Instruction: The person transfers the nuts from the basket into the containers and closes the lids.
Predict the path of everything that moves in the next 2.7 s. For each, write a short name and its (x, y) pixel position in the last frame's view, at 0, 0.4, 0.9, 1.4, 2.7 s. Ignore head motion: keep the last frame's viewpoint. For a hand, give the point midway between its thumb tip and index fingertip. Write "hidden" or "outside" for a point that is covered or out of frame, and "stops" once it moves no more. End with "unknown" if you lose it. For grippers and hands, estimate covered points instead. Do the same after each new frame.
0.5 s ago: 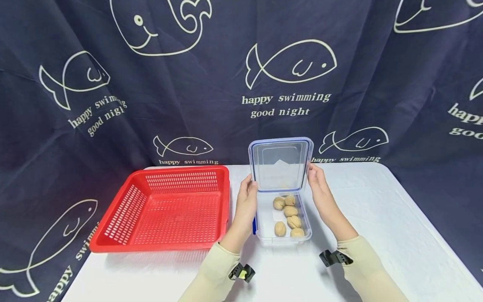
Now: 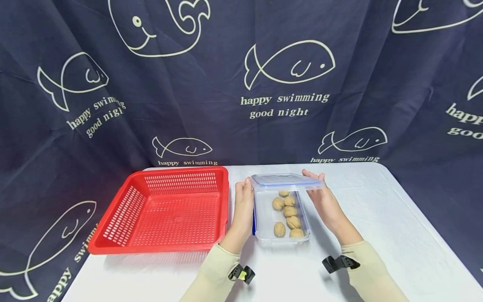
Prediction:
clear plastic lid with blue rim: (286, 180) (284, 196) (281, 205) stops
left hand: (255, 184) (261, 192) (263, 196) (263, 196) (256, 202)
right hand: (317, 173) (310, 184) (303, 194) (303, 195) (308, 201)

